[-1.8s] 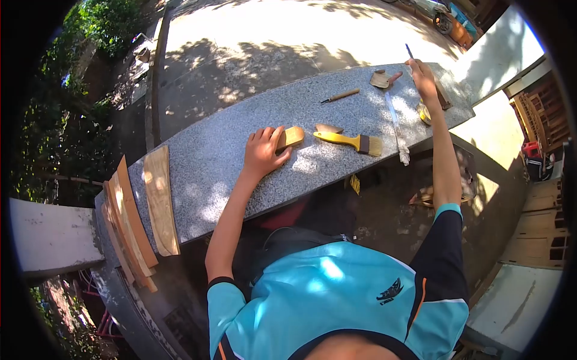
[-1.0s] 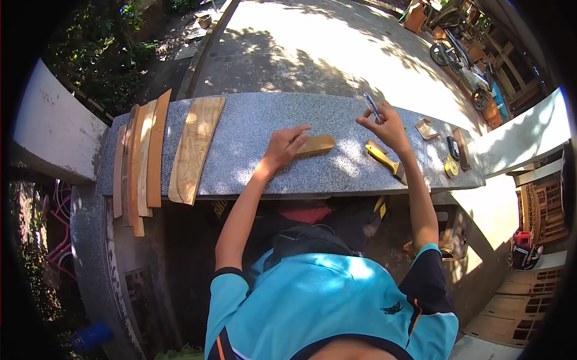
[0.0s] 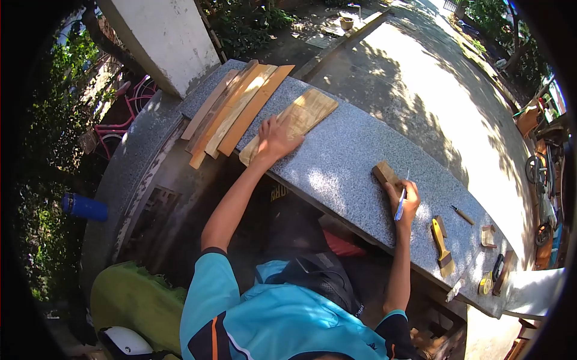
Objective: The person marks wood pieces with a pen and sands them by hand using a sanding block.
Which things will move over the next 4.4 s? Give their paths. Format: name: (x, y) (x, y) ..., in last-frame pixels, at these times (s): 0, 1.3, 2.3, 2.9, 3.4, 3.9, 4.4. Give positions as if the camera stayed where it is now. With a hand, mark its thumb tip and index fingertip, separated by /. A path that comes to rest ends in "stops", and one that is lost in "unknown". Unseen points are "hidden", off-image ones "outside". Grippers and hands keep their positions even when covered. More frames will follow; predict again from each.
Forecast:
blue and white pen: (402, 199) (431, 177) (417, 167) (416, 169) (415, 171) stops
small wooden block: (387, 178) (407, 154) (395, 178) stops
wide wooden plank: (291, 124) (386, 189) stops
left hand: (302, 140)/(289, 116) (396, 161)/(405, 146) (390, 181)/(403, 162) (389, 189)/(404, 164) (387, 186)/(404, 163) stops
right hand: (388, 186)/(399, 184) (432, 161)/(426, 159) (420, 156)/(418, 155) (415, 157)/(415, 156) (410, 159)/(408, 159) stops

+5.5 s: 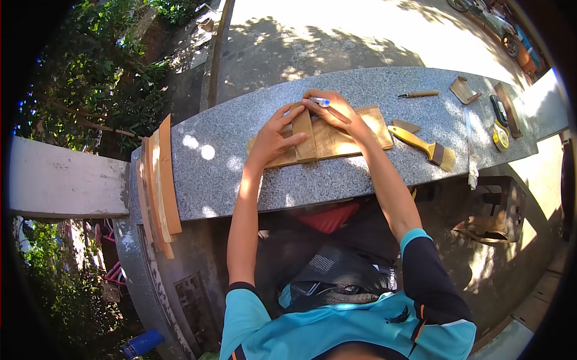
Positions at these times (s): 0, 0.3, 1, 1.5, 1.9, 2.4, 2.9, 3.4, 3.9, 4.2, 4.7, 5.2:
blue and white pen: (318, 102) (319, 102) (319, 103) (320, 104) (321, 105) (351, 121) (327, 103) (336, 151) (341, 164) (336, 115) (313, 101) (326, 125)
left hand: (305, 138)/(304, 107) (306, 139)/(304, 108) (306, 139)/(303, 108) (306, 139)/(302, 108) (306, 139)/(302, 109) (304, 139)/(304, 110) (310, 140)/(304, 112) (308, 138)/(304, 110) (308, 139)/(302, 110) (309, 138)/(302, 110) (308, 138)/(302, 127) (305, 139)/(303, 114)
right hand: (305, 102)/(309, 101) (305, 102)/(309, 101) (304, 102)/(306, 101) (303, 103)/(305, 100) (304, 103)/(308, 102) (331, 117)/(329, 121) (308, 117)/(317, 118) (319, 141)/(326, 143) (320, 148)/(328, 150) (315, 111)/(322, 114) (301, 112)/(312, 120) (309, 131)/(313, 136)

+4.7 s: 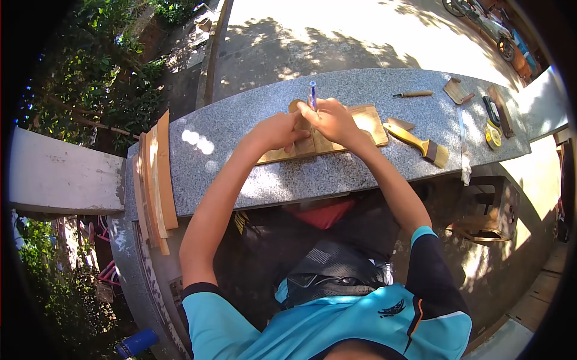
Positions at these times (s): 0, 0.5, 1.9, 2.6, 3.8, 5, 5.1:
blue and white pen: (313, 97) (324, 120) (323, 105) (315, 101) (325, 109) (340, 123) (341, 124)
left hand: (306, 134)/(300, 123) (303, 134)/(301, 111) (306, 134)/(300, 109) (306, 135)/(300, 111) (305, 134)/(299, 109) (315, 132)/(300, 106) (310, 135)/(296, 112)
right hand: (301, 107)/(311, 116) (309, 126)/(311, 131) (308, 116)/(312, 128) (304, 111)/(311, 123) (310, 101)/(318, 107) (329, 115)/(335, 111) (332, 115)/(336, 112)

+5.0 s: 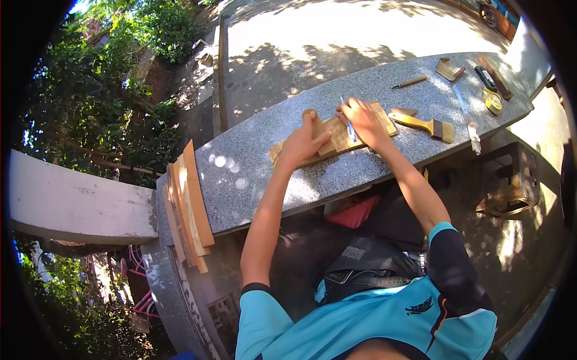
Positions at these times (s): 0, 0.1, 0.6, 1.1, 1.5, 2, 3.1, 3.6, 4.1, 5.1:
blue and white pen: (349, 122) (351, 123) (351, 124) (352, 124) (350, 124) (350, 124) (374, 112) (376, 112) (378, 111) (380, 107)
small wooden block: (318, 131) (317, 130) (295, 138) (258, 161) (261, 159) (262, 159) (282, 132) (345, 122) (352, 119) (352, 118)
wide wooden plank: (335, 135) (336, 135) (337, 134) (330, 137) (329, 138) (327, 140) (317, 137) (307, 139) stops
left hand: (329, 134)/(311, 114) (325, 137)/(309, 120) (307, 146)/(288, 132) (264, 165)/(245, 154) (266, 159)/(250, 155) (272, 160)/(249, 154) (289, 130)/(274, 136) (344, 152)/(339, 101) (353, 145)/(348, 97) (354, 145)/(348, 100)
right hand: (338, 117)/(343, 112) (340, 116)/(344, 113) (343, 115)/(344, 112) (343, 116)/(341, 111) (342, 115)/(340, 110) (341, 117)/(338, 112) (359, 99)/(354, 98) stops

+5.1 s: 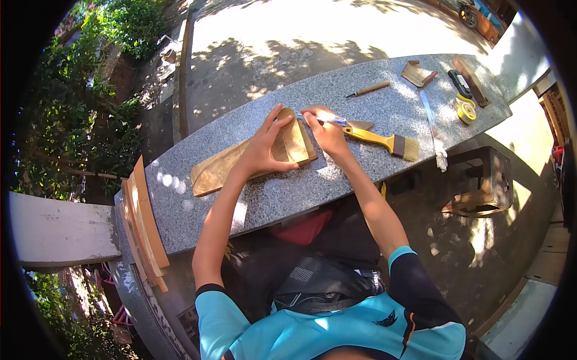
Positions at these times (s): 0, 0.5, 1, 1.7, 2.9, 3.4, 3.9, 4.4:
blue and white pen: (330, 121) (312, 127) (334, 138) (354, 144) (350, 133) (351, 134) (317, 103) (338, 121)
right hand: (307, 115)/(305, 111) (299, 125)/(299, 121) (316, 134)/(316, 132) (332, 141)/(331, 142) (330, 136)/(328, 137) (329, 136)/(327, 136) (300, 112)/(301, 113) (318, 131)/(323, 136)

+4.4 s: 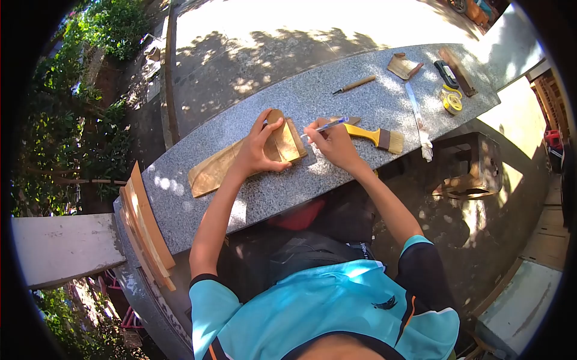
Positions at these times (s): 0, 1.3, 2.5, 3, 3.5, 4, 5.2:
blue and white pen: (325, 127) (363, 97) (385, 112) stops
small wooden block: (283, 138) (152, 188) (163, 190) stops
wood-handled carving tool: (354, 85) (354, 85) (354, 85) (281, 175) (236, 146) (220, 138) (383, 97)
yellow paintbrush: (371, 135) (371, 135) (371, 135) (371, 135) (368, 134) (378, 121) (382, 124)
small brown sandpaper piece: (349, 121) (349, 121) (349, 121) (349, 121) (349, 121) (341, 124) (340, 145)
left hand: (288, 167)/(285, 122) (164, 191)/(146, 185) (227, 160)/(221, 150) (286, 179)/(287, 158) (243, 151)/(247, 153) (224, 142)/(227, 139) (381, 100)/(385, 94)
right hand: (307, 131)/(311, 135) (367, 106)/(367, 106) (363, 82)/(358, 72) (299, 174)/(291, 166) (370, 140)/(370, 127) (348, 132)/(348, 113) (335, 137)/(338, 115)

